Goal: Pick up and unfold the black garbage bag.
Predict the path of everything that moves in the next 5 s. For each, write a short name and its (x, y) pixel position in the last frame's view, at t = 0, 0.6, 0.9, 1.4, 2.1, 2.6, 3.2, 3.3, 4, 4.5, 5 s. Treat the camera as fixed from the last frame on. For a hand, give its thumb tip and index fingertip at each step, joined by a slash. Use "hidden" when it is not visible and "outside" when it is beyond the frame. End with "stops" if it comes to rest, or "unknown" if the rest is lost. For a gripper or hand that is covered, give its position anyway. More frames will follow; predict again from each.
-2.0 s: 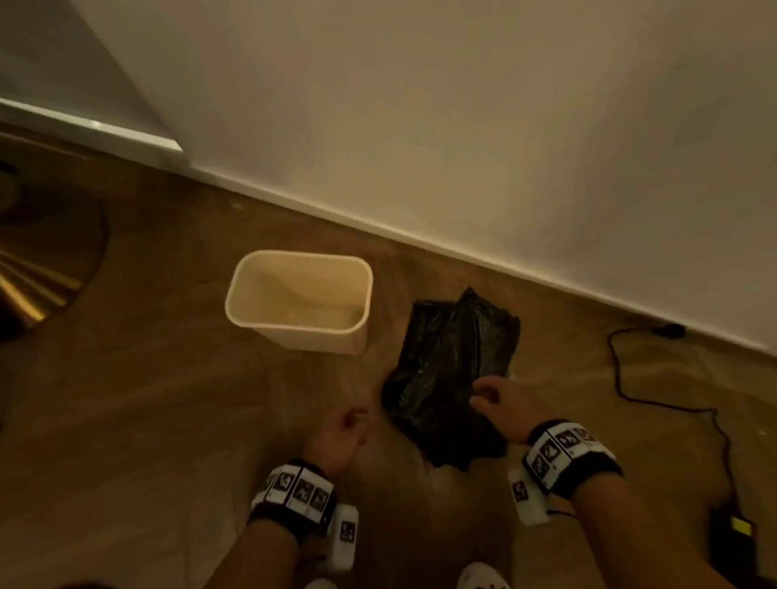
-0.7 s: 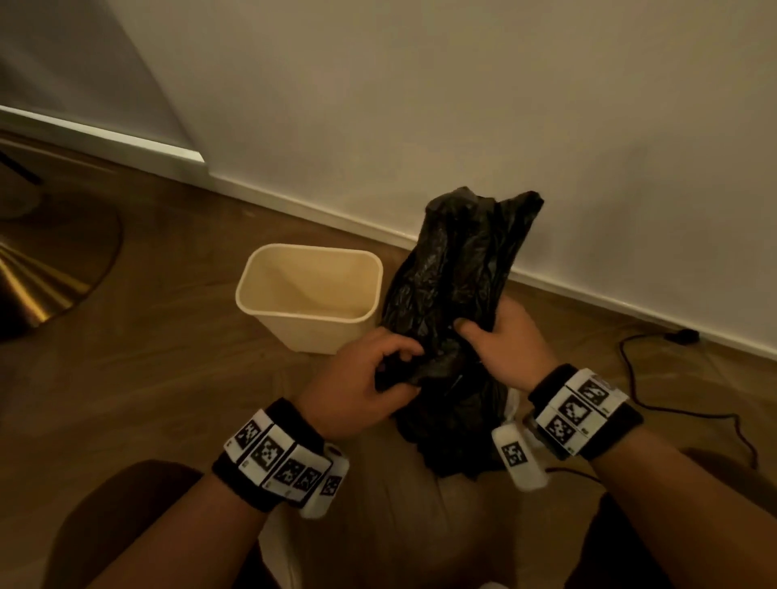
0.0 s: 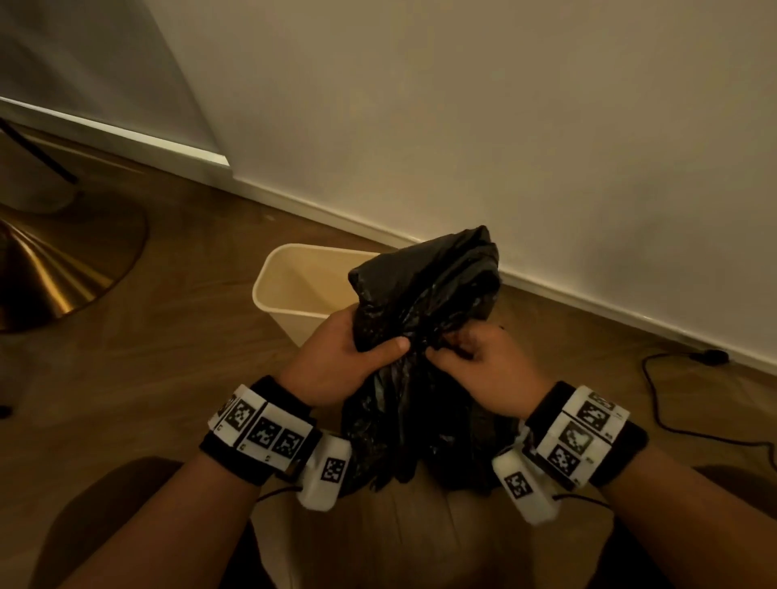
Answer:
black garbage bag: (413, 334) (418, 308) (429, 304) (426, 365) (433, 383) (455, 401) (429, 362) (426, 349) (398, 297) (495, 326) (498, 346)
left hand: (406, 334)/(406, 306) (379, 314)/(392, 292) (340, 292)/(348, 275) (420, 351)/(426, 314) (337, 341)/(350, 329) (439, 376)/(439, 346) (334, 275)/(347, 272) (325, 274)/(340, 273) (321, 230)/(359, 233) (493, 323)/(472, 275) (367, 263)/(358, 286)
right hand: (429, 349)/(423, 348) (429, 338)/(452, 275) (516, 282)/(547, 241) (415, 351)/(421, 294) (543, 302)/(537, 288) (467, 332)/(450, 292) (546, 288)/(537, 295) (625, 238)/(604, 225) (452, 374)/(435, 365) (514, 254)/(504, 244) (559, 253)/(562, 274)

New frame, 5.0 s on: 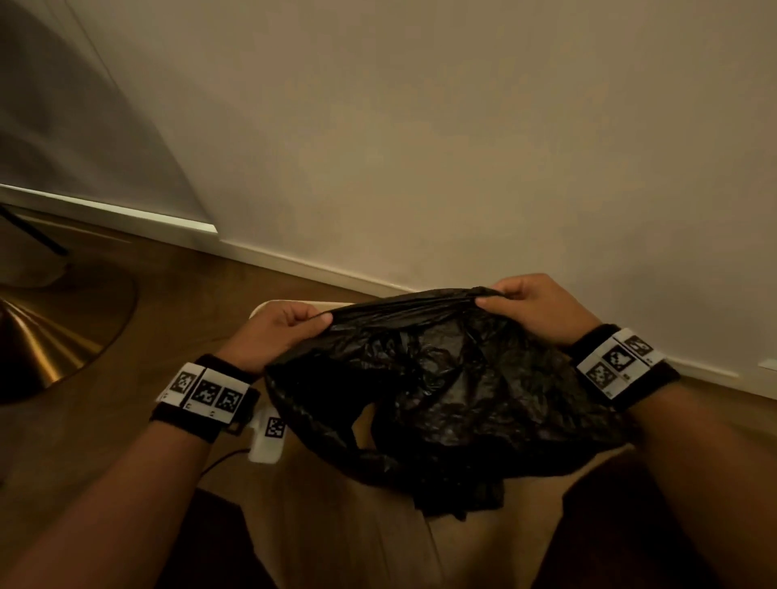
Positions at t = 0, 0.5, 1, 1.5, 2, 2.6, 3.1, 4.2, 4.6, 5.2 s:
black garbage bag: (437, 376) (453, 373) (434, 328) (429, 294) (435, 336) (419, 350) (444, 332) (448, 323) (439, 352) (358, 324)
left hand: (329, 318)/(324, 337) (322, 325)/(332, 316) (371, 296)/(351, 258) (437, 279)/(440, 274) (337, 277)/(365, 266) (351, 296)/(359, 312) (349, 279)/(361, 293) (345, 329)/(349, 326) (400, 302)/(402, 295) (309, 306)/(325, 282)
right hand: (476, 299)/(482, 315) (491, 282)/(505, 301) (518, 237)/(497, 255) (429, 322)/(421, 288) (549, 252)/(525, 254) (532, 266)/(513, 275) (561, 228)/(544, 249) (579, 279)/(569, 295) (506, 260)/(487, 263) (448, 309)/(448, 318)

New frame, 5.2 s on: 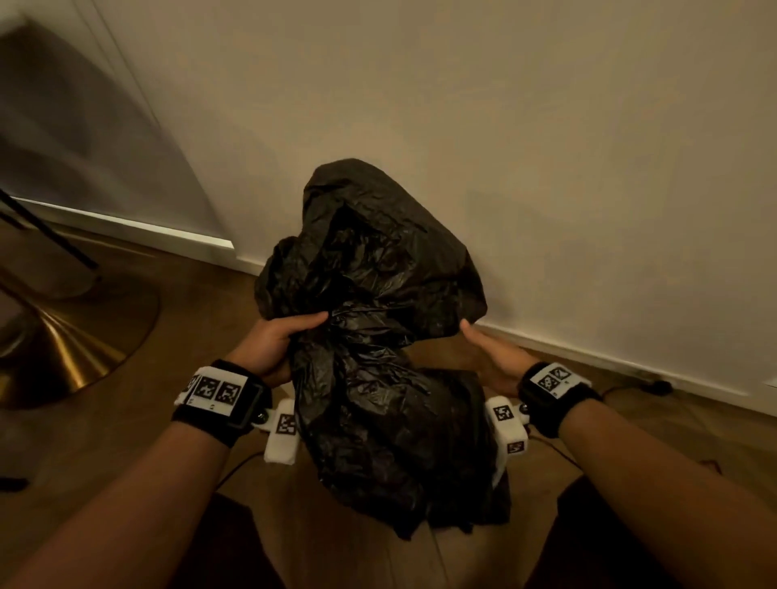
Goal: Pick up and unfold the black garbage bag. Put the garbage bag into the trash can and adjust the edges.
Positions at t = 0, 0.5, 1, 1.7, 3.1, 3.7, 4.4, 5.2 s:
black garbage bag: (370, 334) (357, 348) (338, 357) (401, 366) (385, 369) (456, 299) (392, 300) (302, 279)
left hand: (326, 316)/(341, 295) (294, 331)/(304, 306) (250, 382)/(239, 346) (383, 329)/(391, 304) (340, 277)/(362, 276) (349, 337)/(348, 322) (293, 287)/(304, 285) (233, 276)/(245, 244)
right hand: (454, 322)/(455, 331) (398, 337)/(388, 338) (522, 281)/(508, 282) (425, 309)/(433, 262) (414, 376)/(416, 372) (415, 320)/(403, 294) (320, 334)/(325, 334) (302, 333)/(318, 276)

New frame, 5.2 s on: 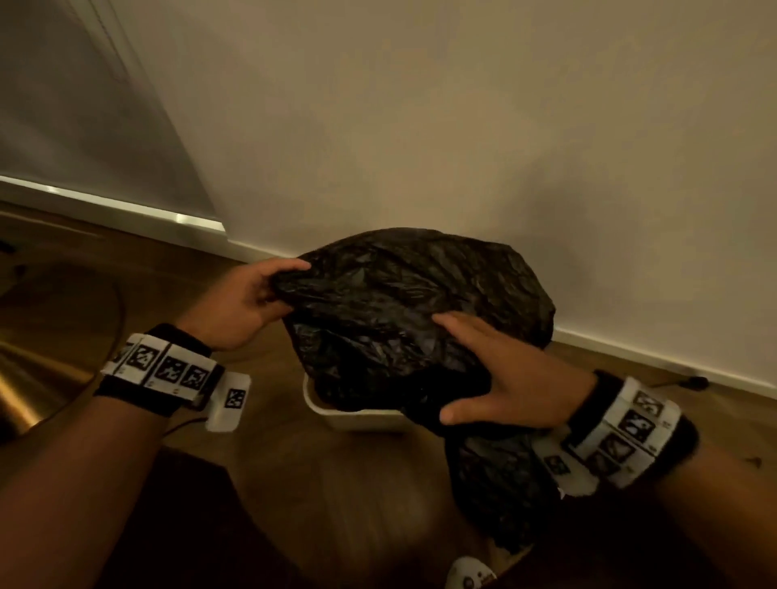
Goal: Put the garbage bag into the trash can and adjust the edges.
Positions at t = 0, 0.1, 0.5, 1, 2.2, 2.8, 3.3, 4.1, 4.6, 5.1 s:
black garbage bag: (413, 322) (406, 320) (414, 332) (383, 357) (384, 392) (372, 410) (373, 389) (383, 392) (373, 398) (407, 402)
left hand: (296, 310)/(315, 266) (265, 311)/(291, 271) (379, 344)/(376, 333) (316, 428)/(337, 330) (326, 385)/(320, 339) (324, 388)/(317, 381) (329, 366)/(324, 356) (326, 360)/(323, 353) (312, 375)/(308, 365) (398, 411)/(404, 382)
right hand: (444, 413)/(432, 316) (424, 425)/(406, 351) (352, 480)/(340, 411) (441, 346)/(465, 305) (430, 514)/(415, 471) (404, 316)/(399, 347) (376, 320)/(355, 339) (375, 341)/(378, 339) (433, 357)/(444, 347) (437, 335)/(433, 311)

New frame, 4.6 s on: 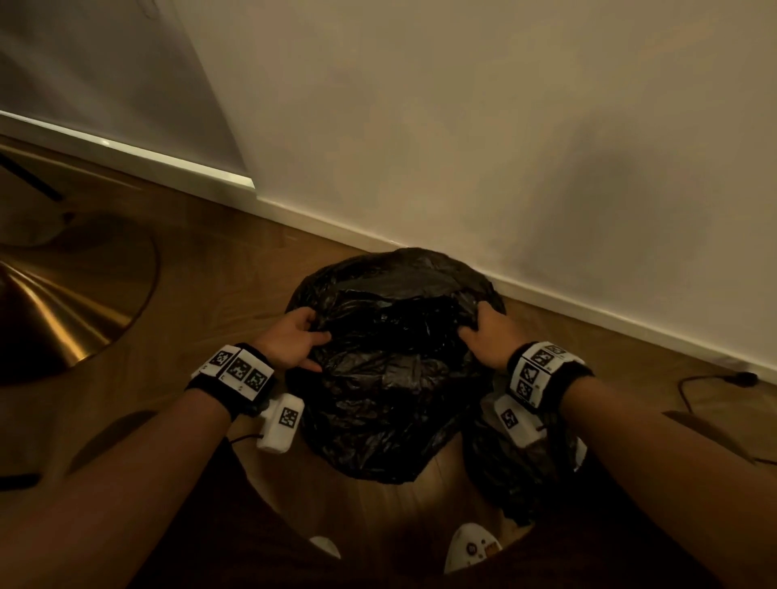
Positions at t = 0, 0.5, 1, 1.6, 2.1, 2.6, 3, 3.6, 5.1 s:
black garbage bag: (391, 362) (424, 368) (440, 370) (440, 346) (402, 348) (405, 329) (415, 330) (381, 358) (389, 327)
left hand: (331, 334)/(328, 324) (415, 376)/(424, 349) (439, 362)/(459, 330) (387, 341)/(387, 331) (340, 323)/(350, 308) (346, 310)/(353, 282) (359, 310)/(362, 280) (316, 329)/(321, 321) (312, 367)/(311, 358)
right hand: (456, 326)/(468, 318) (462, 303)/(459, 278) (456, 299)/(448, 275) (485, 290)/(484, 266) (471, 295)/(487, 257) (391, 303)/(383, 301) (421, 324)/(430, 314) (446, 298)/(449, 294) (471, 373)/(467, 366)

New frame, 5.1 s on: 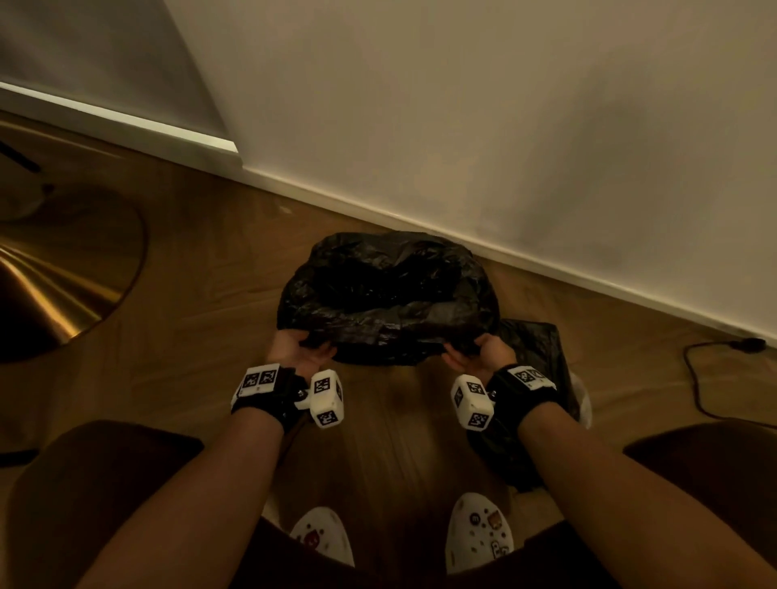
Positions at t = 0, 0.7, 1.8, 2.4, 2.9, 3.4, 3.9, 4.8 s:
black garbage bag: (388, 298) (395, 305) (378, 287) (373, 282) (373, 280) (380, 273) (394, 361) (396, 382)
cream plastic trash can: hidden hidden hidden hidden hidden (380, 285) (394, 367) (396, 390)
left hand: (309, 339)/(309, 330) (332, 342)/(345, 338) (322, 329)/(333, 320) (314, 339)/(318, 318) (308, 312)/(311, 314) (305, 263)/(314, 278) (322, 346)/(327, 334) (357, 337)/(361, 346)
right hand: (474, 343)/(470, 336) (460, 337)/(446, 340) (467, 316)/(438, 315) (442, 339)/(441, 328) (449, 330)/(444, 327) (441, 252)/(436, 275) (460, 295)/(446, 317) (417, 304)/(413, 327)

